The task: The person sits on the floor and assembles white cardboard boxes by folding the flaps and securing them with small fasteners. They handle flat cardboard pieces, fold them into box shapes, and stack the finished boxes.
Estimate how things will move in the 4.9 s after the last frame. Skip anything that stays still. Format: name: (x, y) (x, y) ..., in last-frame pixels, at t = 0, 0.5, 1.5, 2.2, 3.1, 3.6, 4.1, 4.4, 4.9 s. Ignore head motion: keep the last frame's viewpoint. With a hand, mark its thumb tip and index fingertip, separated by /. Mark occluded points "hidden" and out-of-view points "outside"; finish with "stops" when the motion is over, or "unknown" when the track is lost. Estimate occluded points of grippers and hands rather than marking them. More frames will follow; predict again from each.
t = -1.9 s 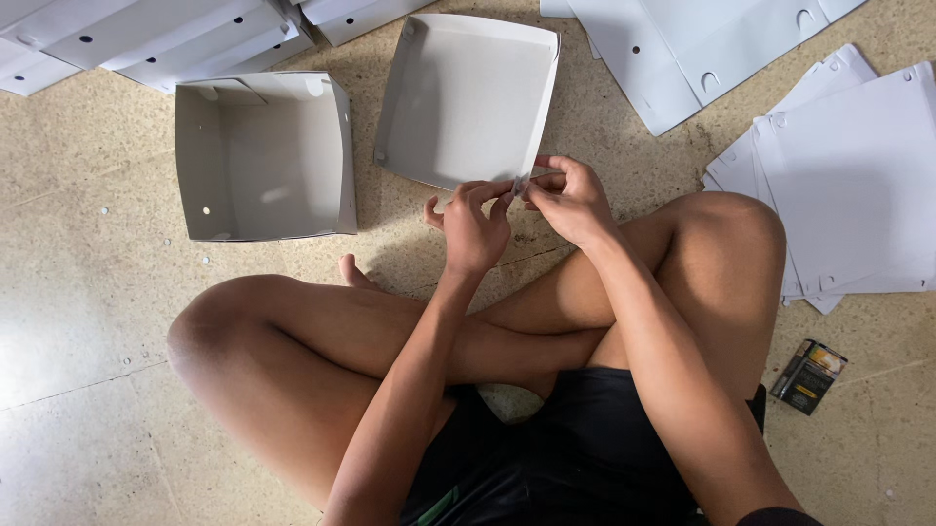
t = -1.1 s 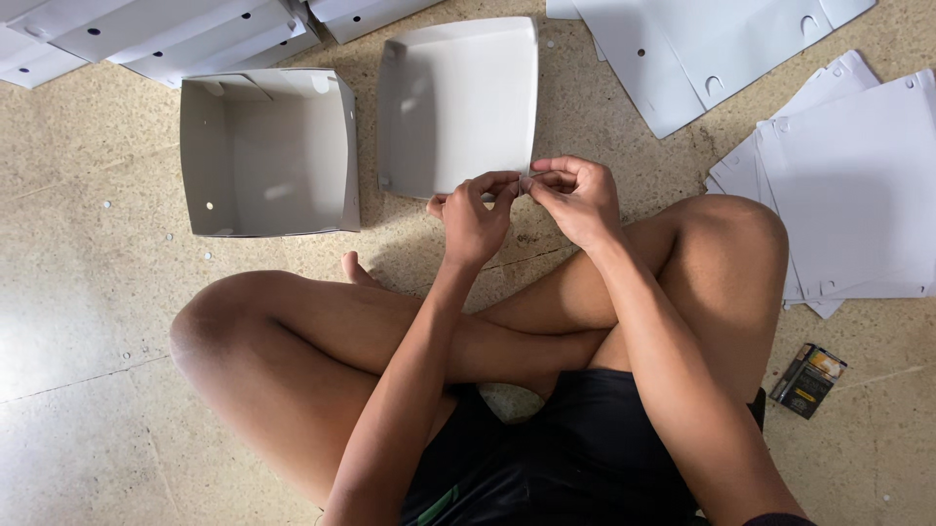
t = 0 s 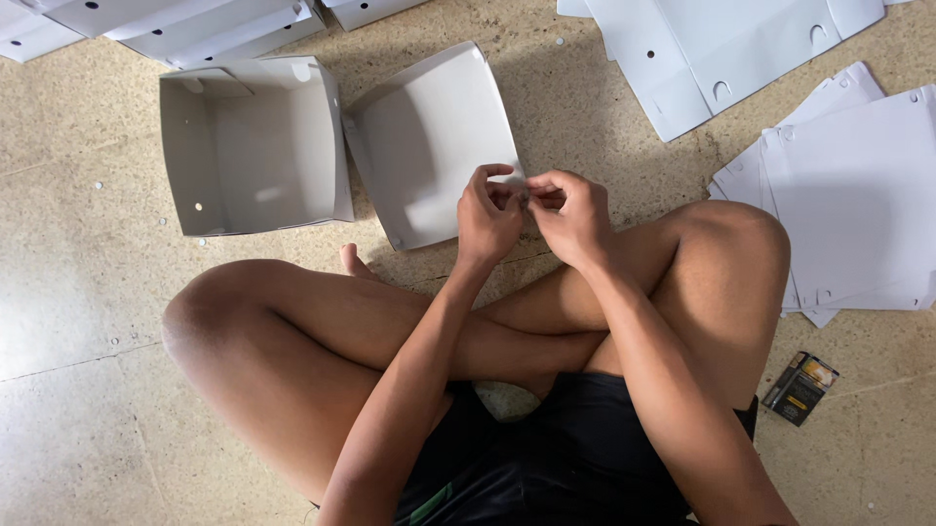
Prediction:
shallow white cardboard box lid: (434, 145) (429, 154) (455, 194) (545, 152) (549, 35) (517, 12) outside outside (484, 17)
deep white cardboard box base: (256, 148) (256, 148) (256, 148) (302, 169) (485, 148) (467, 126) (478, 116) (478, 126) (477, 126)
left hand: (516, 199)/(513, 173) (516, 196)/(504, 170) (331, 170)/(255, 149) (389, 210)/(387, 178) (494, 215)/(378, 166) (421, 236)/(379, 152) (465, 211)/(424, 164) (431, 227)/(446, 223) (474, 218)/(391, 151)
right hand: (529, 201)/(526, 185) (530, 200)/(527, 182) (542, 186)/(552, 172) (642, 162)/(632, 154) (604, 81)/(601, 16) (593, 9)/outside outside (601, 4)/outside (585, 23)/outside

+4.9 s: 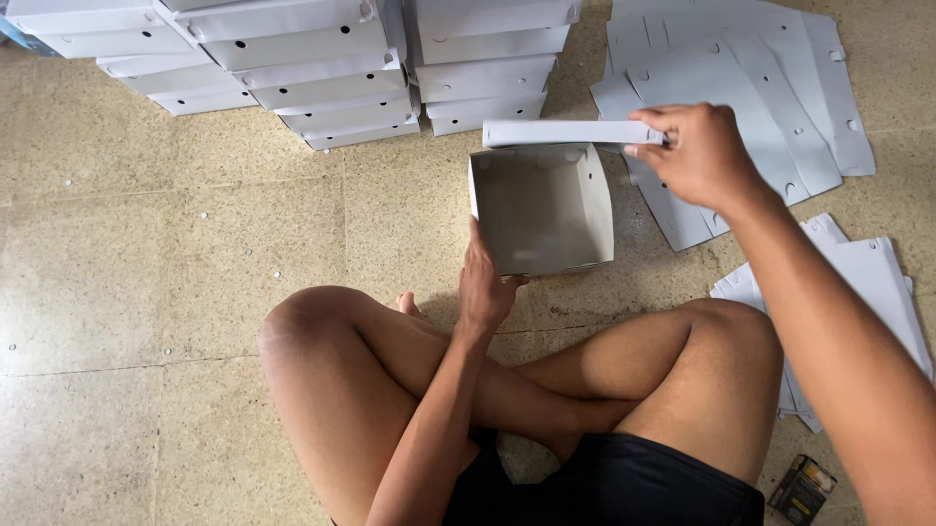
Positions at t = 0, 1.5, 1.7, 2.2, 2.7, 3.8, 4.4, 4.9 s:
shallow white cardboard box lid: (570, 136) (559, 202) (556, 197) (538, 202) (524, 193) (508, 191) (510, 176) (522, 180)
deep white cardboard box base: (541, 209) (560, 220) (557, 216) (543, 216) (530, 206) (536, 205) (560, 194) (569, 195)
left hand: (526, 279)/(470, 217) (504, 265)/(487, 217) (508, 265)/(484, 218) (504, 277)/(462, 215) (505, 239)/(480, 206) (537, 281)/(546, 218) (531, 257)/(539, 227) (562, 272)/(551, 221)
right hand: (640, 149)/(632, 115) (604, 281)/(599, 240) (605, 270)/(598, 233) (582, 284)/(577, 249) (560, 267)/(564, 262) (556, 264)/(566, 227) (550, 261)/(564, 218) (546, 270)/(556, 228)

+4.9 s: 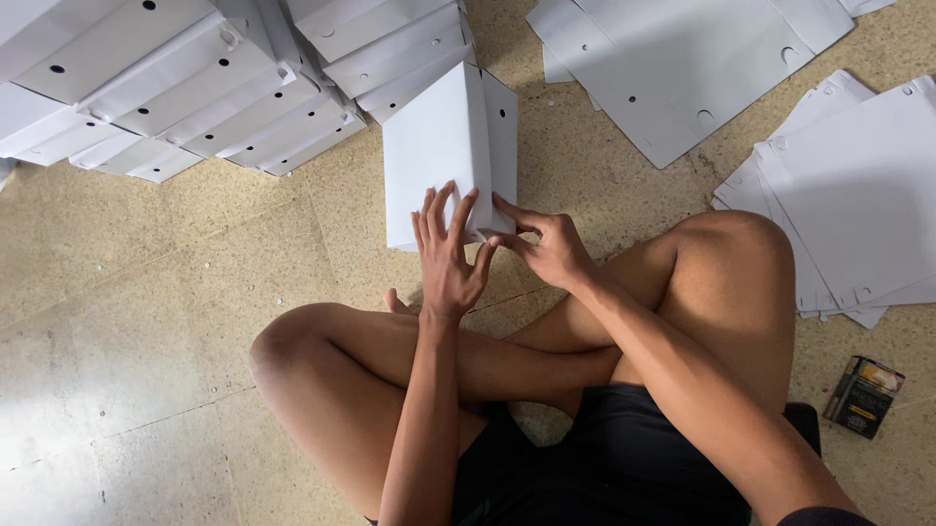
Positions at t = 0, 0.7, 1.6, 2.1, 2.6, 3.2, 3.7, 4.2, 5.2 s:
shallow white cardboard box lid: (436, 156) (462, 163) (444, 187) (447, 180) (502, 152) (505, 170) (486, 168) (504, 34) hidden
deep white cardboard box base: (483, 158) (510, 174) (493, 187) (488, 191) (534, 166) (512, 195) (490, 187) (505, 55) hidden
left hand: (506, 237)/(477, 190) (505, 260)/(482, 195) (451, 218)/(432, 168) (462, 222)/(460, 177) (493, 222)/(462, 155) (440, 219)/(415, 205) (444, 225)/(414, 205) (374, 189)/(367, 122) (351, 6)/outside
right hand: (492, 239)/(489, 193) (531, 181)/(510, 167) (519, 194)/(509, 142) (506, 209)/(491, 173) (573, 158)/(596, 139) (615, 157)/(590, 163) (564, 167)/(566, 181) (653, 111)/(664, 79) unknown

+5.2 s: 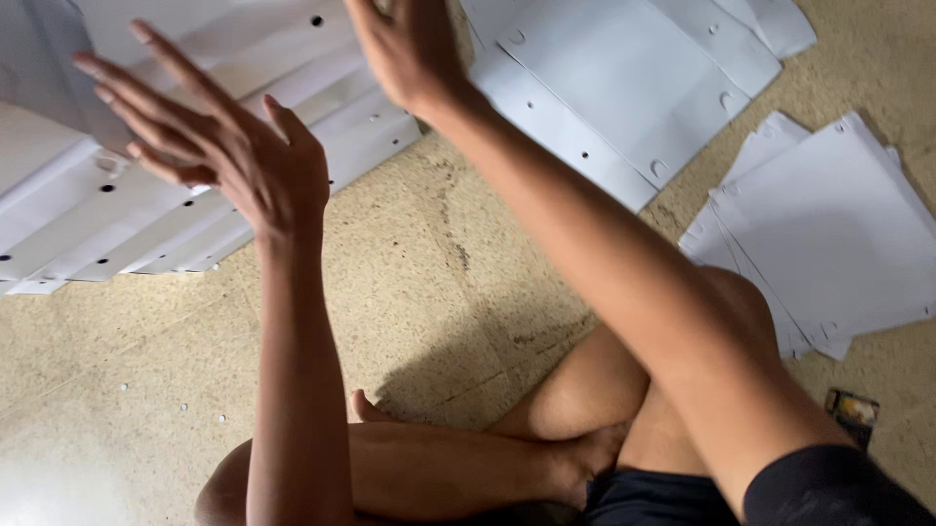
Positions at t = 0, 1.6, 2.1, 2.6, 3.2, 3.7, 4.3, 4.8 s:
white cardboard box blank with holes: (622, 80) hidden hidden (485, 309) (461, 289) (430, 283) (458, 249) (452, 267)
left hand: (267, 110)/(166, 40) (578, 274)/(562, 235) (369, 450)/(345, 402) (389, 403)/(329, 382) (481, 386)/(482, 378) (494, 345)/(494, 331) (442, 390)/(429, 337) (469, 381)/(470, 385)

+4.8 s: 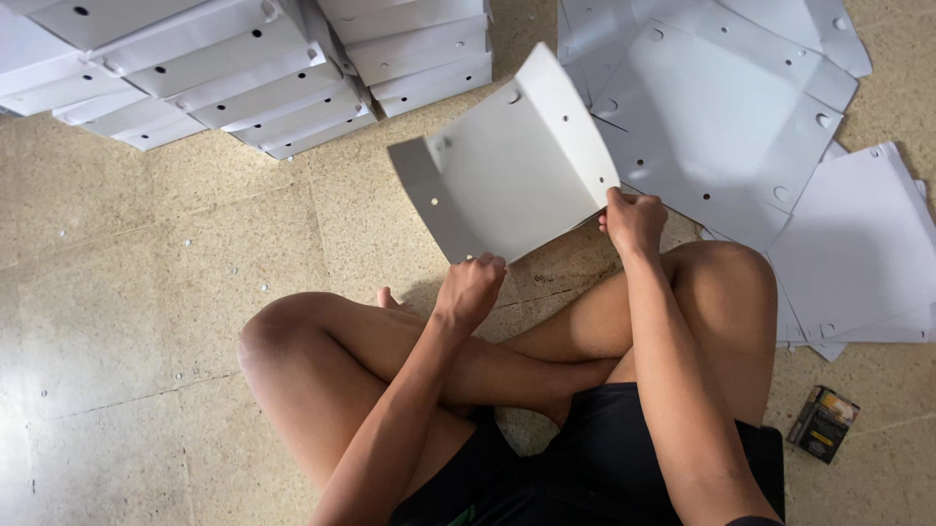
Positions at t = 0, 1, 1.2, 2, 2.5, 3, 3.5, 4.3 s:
white cardboard box blank with holes: (506, 164) (434, 221) (431, 218) (430, 217) (427, 216) (439, 210) (443, 215) (457, 203)
left hand: (492, 278)/(493, 281) (535, 238)/(532, 226) (532, 237)/(535, 222) (513, 223)/(522, 219) (512, 216)/(523, 218) (526, 205)/(533, 203) (534, 203)/(537, 190) (531, 311)/(508, 277)
right hand: (615, 194)/(602, 210) (522, 222)/(527, 205) (526, 222)/(531, 208) (535, 223)/(541, 208) (527, 222)/(532, 205) (535, 212)/(544, 194) (530, 204)/(534, 192) (520, 219)/(543, 209)

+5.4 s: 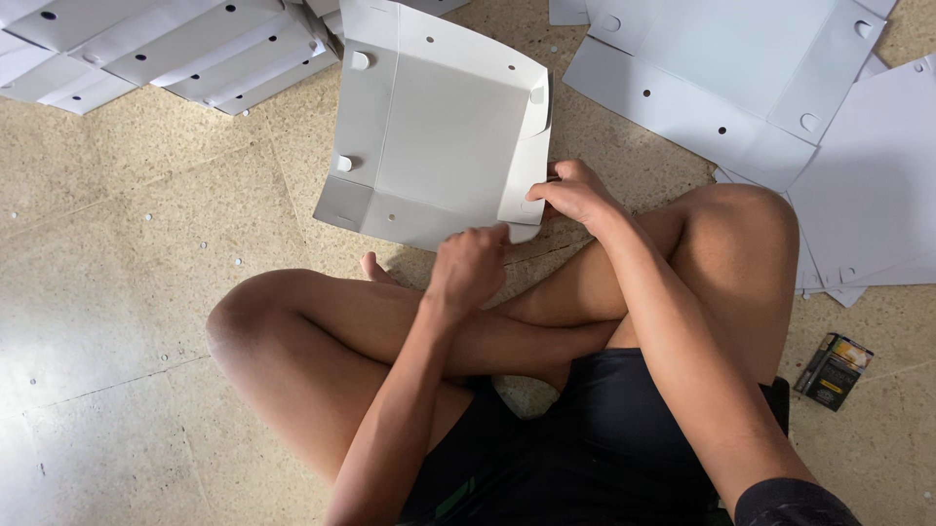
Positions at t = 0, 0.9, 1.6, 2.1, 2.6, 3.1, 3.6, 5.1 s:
white cardboard box blank with holes: (442, 129) (423, 129) (427, 145) (423, 141) (424, 137) (419, 139) (425, 159) (532, 129)
left hand: (495, 252)/(501, 249) (488, 195)/(487, 195) (483, 209)/(493, 203) (494, 210)/(493, 203) (494, 205)/(497, 202) (493, 206)/(494, 197) (507, 225)/(506, 189) (470, 220)/(460, 205)
right hand: (529, 194)/(533, 184) (513, 199)/(511, 180) (503, 203)/(510, 180) (497, 206)/(510, 179) (499, 203)/(513, 168) (498, 200)/(509, 180) (515, 190)/(527, 170) (621, 131)/(622, 124)

